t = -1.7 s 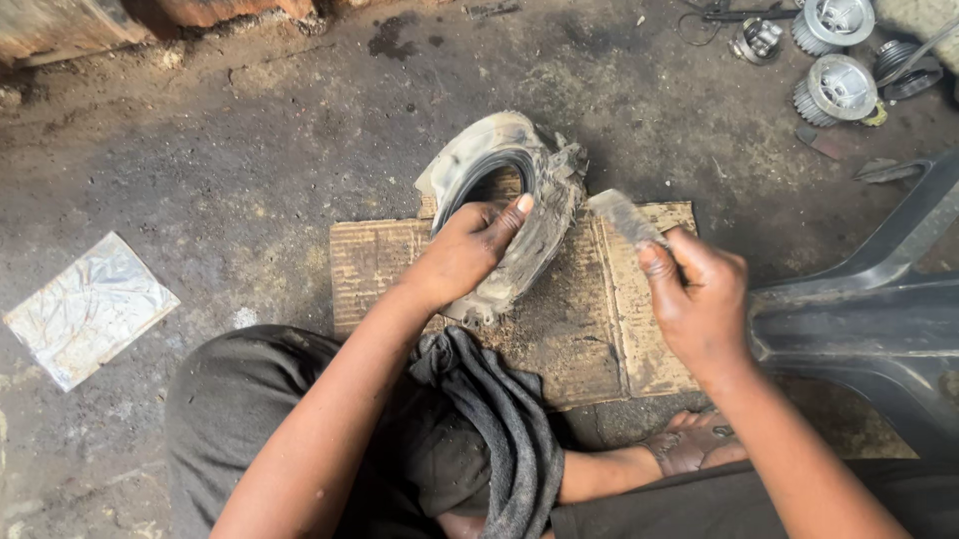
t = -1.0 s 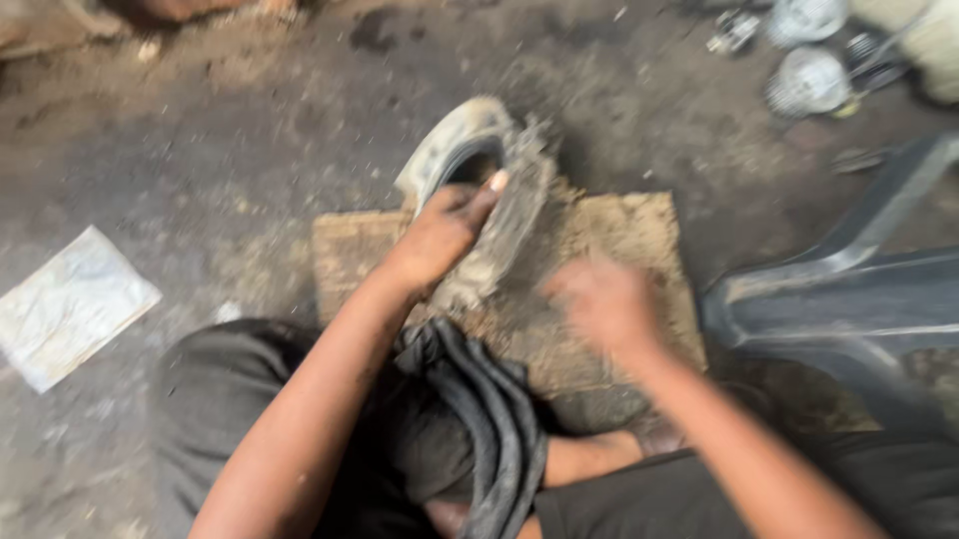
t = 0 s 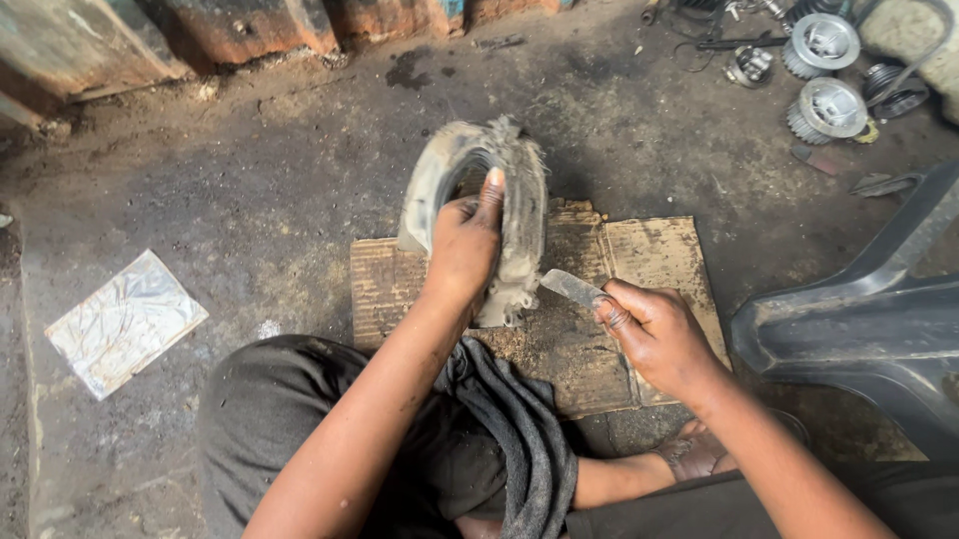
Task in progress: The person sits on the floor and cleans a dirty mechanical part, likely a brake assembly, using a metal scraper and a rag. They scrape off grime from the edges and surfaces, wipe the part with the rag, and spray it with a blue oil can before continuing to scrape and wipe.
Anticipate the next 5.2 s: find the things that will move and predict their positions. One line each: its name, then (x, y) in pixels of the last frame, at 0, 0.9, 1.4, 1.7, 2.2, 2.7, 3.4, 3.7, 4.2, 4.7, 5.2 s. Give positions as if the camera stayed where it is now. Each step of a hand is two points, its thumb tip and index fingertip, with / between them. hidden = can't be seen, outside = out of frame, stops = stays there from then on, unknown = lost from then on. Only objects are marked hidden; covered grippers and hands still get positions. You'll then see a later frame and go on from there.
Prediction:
dirty ring-shaped housing: (477, 217) (489, 220) (491, 213) (517, 218) (498, 223) (503, 219) (505, 229) (502, 217) (516, 180) (503, 182) (500, 184)
flat metal scraper: (578, 292) (559, 310) (593, 285) (606, 285) (582, 300) (578, 290) (579, 298) (589, 281) (588, 275) (602, 265) (610, 273)
left hand: (497, 175)/(516, 219) (508, 172)/(514, 204) (521, 183)/(507, 196) (521, 187)/(517, 208) (537, 199)/(521, 201) (527, 187)/(527, 194) (537, 192)/(545, 197) (531, 203)/(523, 191) (534, 205)/(508, 186) (520, 207)/(485, 195) (521, 209)/(490, 197)
right hand: (596, 306)/(611, 312) (569, 312)/(590, 329) (603, 298)/(619, 306) (621, 299)/(624, 299) (584, 308)/(588, 308) (596, 295)/(604, 293) (583, 303)/(600, 326) (602, 283)/(618, 310) (613, 287)/(614, 272) (622, 277)/(629, 284) (618, 273)/(625, 279)

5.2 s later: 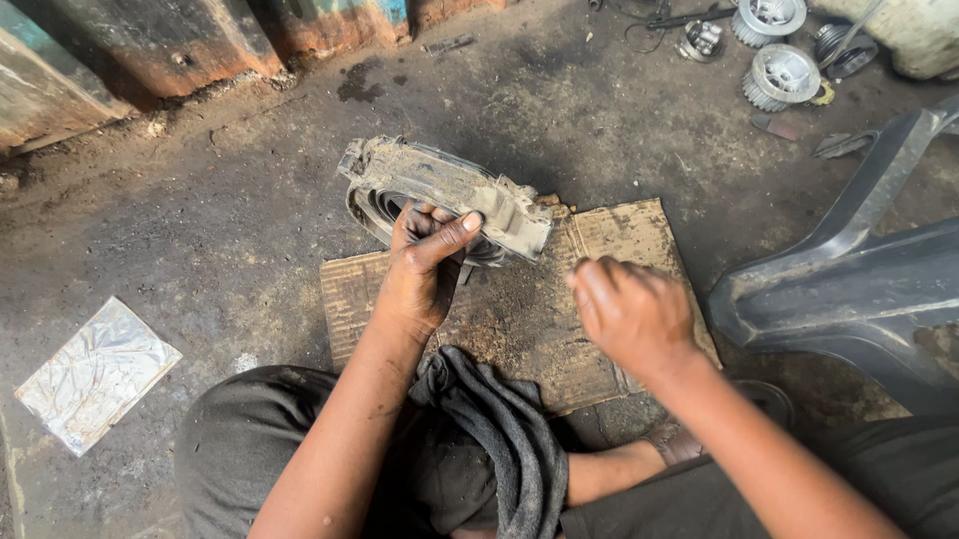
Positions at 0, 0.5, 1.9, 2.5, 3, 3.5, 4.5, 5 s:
flat metal scraper: (571, 271) (573, 257) (563, 254) (573, 239) (571, 259) (557, 264) stops
left hand: (470, 220)/(439, 211) (476, 227)/(443, 218) (487, 220)/(462, 203) (495, 229)/(469, 208) (496, 226)/(458, 219) (498, 220)/(464, 214) (508, 227)/(470, 219) (508, 224)/(470, 216)
right hand: (578, 270)/(587, 275) (586, 274)/(579, 259) (593, 259)/(595, 265) (597, 258)/(595, 253) (598, 251)/(591, 256) (594, 266)/(592, 264) (602, 266)/(599, 269) (600, 270)/(604, 276)

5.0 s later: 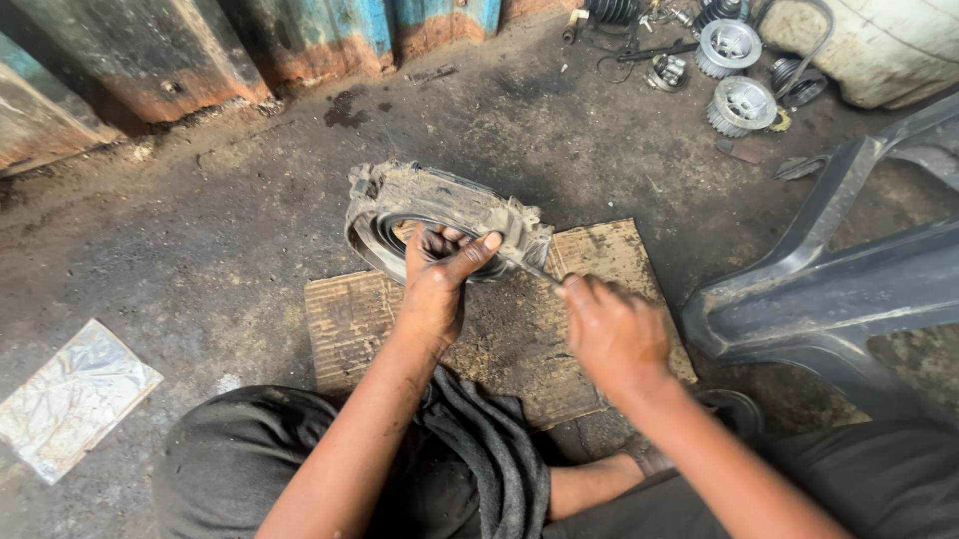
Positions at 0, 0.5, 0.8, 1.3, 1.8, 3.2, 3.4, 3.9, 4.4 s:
dirty ring-shaped housing: (445, 220) (446, 224) (445, 226) (443, 229) (433, 225) (435, 244) (436, 239) (439, 245) (460, 259)
flat metal scraper: (547, 279) (550, 276) (565, 270) (545, 311) (567, 259) (574, 285) (574, 282) (572, 279) (709, 237)
left hand: (492, 240)/(456, 234) (494, 242)/(465, 231) (490, 242)/(462, 234) (491, 246)/(463, 236) (524, 272)/(508, 255) (515, 323)/(498, 308) (518, 321)/(500, 303) (519, 319)/(497, 308) (542, 334)/(531, 317)
right hand: (581, 283)/(585, 289) (581, 280)/(580, 285) (582, 280)/(579, 274) (561, 305)/(553, 302) (566, 283)/(572, 241) (562, 299)/(573, 263) (570, 290)/(576, 262) (563, 289)/(573, 268) (678, 230)/(663, 212)

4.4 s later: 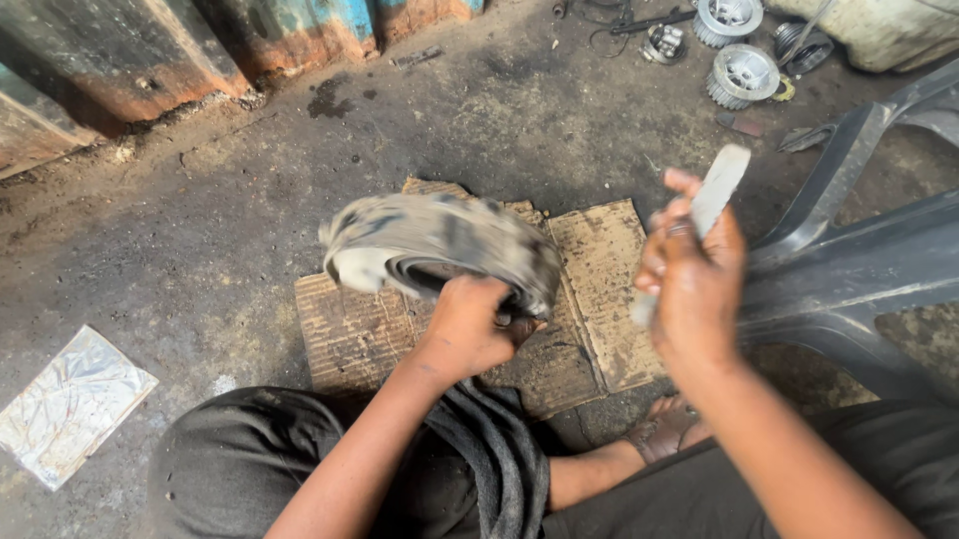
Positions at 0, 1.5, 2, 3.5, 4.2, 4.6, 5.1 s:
dirty ring-shaped housing: (442, 252) (420, 267) (424, 276) (418, 263) (431, 284) (419, 262) (452, 320)
flat metal scraper: (698, 222) (542, 268) (543, 272) (551, 282) (600, 236) (622, 211) (627, 219)
left hand: (529, 327)/(518, 309) (481, 357)/(483, 324) (486, 354)/(486, 325) (483, 347)/(482, 318) (485, 358)/(488, 330) (461, 359)/(457, 334) (478, 314)/(471, 304)
right hand: (665, 215)/(650, 196) (554, 285)/(573, 294) (549, 282)/(565, 294) (551, 292)/(561, 291) (587, 242)/(602, 243) (629, 236)/(639, 223) (627, 241)/(639, 228)

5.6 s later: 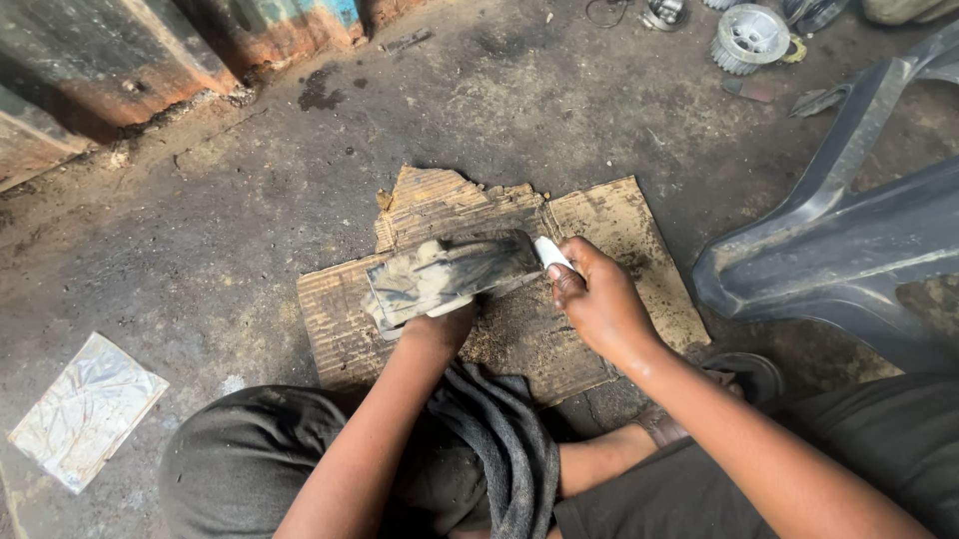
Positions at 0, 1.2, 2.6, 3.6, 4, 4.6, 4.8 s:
dirty ring-shaped housing: (454, 280) (447, 287) (438, 287) (425, 250) (281, 234) (375, 257) (400, 257)
flat metal scraper: (554, 258) (543, 256) (418, 299) (627, 218) (640, 241) (509, 320) (506, 313)
left hand: (467, 278)/(467, 265) (472, 283)/(469, 260) (482, 297)/(481, 269) (484, 298)/(463, 289) (257, 181)/(310, 189) (193, 234)/(274, 170) (239, 221)/(306, 203)
right hand: (555, 278)/(553, 277) (547, 269)/(543, 258) (407, 314)/(421, 299) (614, 231)/(647, 217) (643, 264)/(657, 257) (492, 334)/(505, 318) (500, 332)/(512, 318)

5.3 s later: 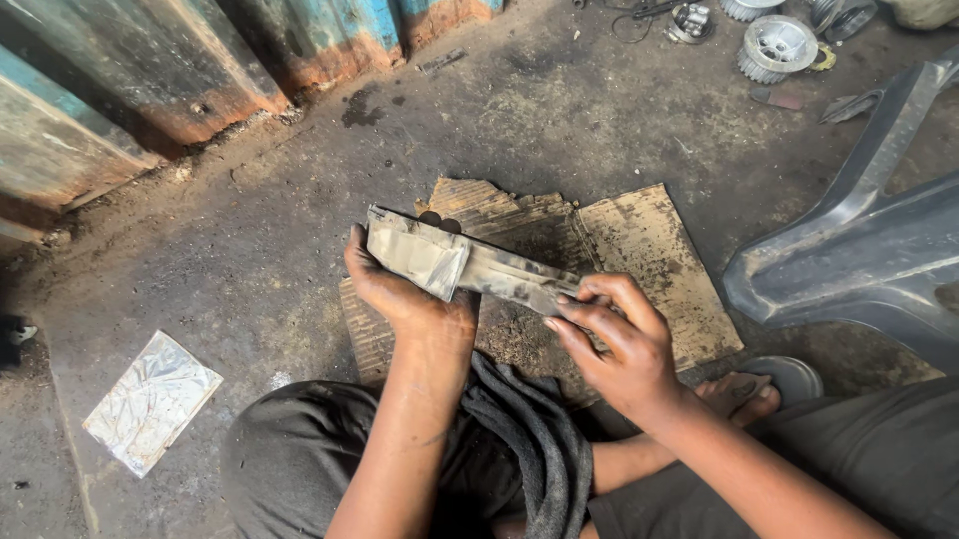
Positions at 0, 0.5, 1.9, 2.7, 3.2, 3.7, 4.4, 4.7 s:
dirty ring-shaped housing: (468, 264) (485, 260) (456, 220) (458, 220) (495, 245) (450, 230) (440, 215) (471, 224)
flat metal scraper: (566, 310) (565, 273) (566, 283) (580, 270) (609, 232) (605, 258) (599, 281) (600, 273)
left hand: (356, 232)/(397, 208) (409, 240)/(451, 218) (497, 249)/(490, 199) (530, 285)/(523, 216) (566, 312)/(574, 253) (525, 291)/(519, 227) (562, 310)/(572, 267) (585, 315)/(590, 252)
right hand: (552, 325)/(562, 307) (550, 289)/(569, 278) (550, 298)/(569, 289) (581, 292)/(599, 278) (599, 251)/(613, 237) (598, 280)/(614, 257) (589, 297)/(608, 271) (587, 291)/(610, 268)

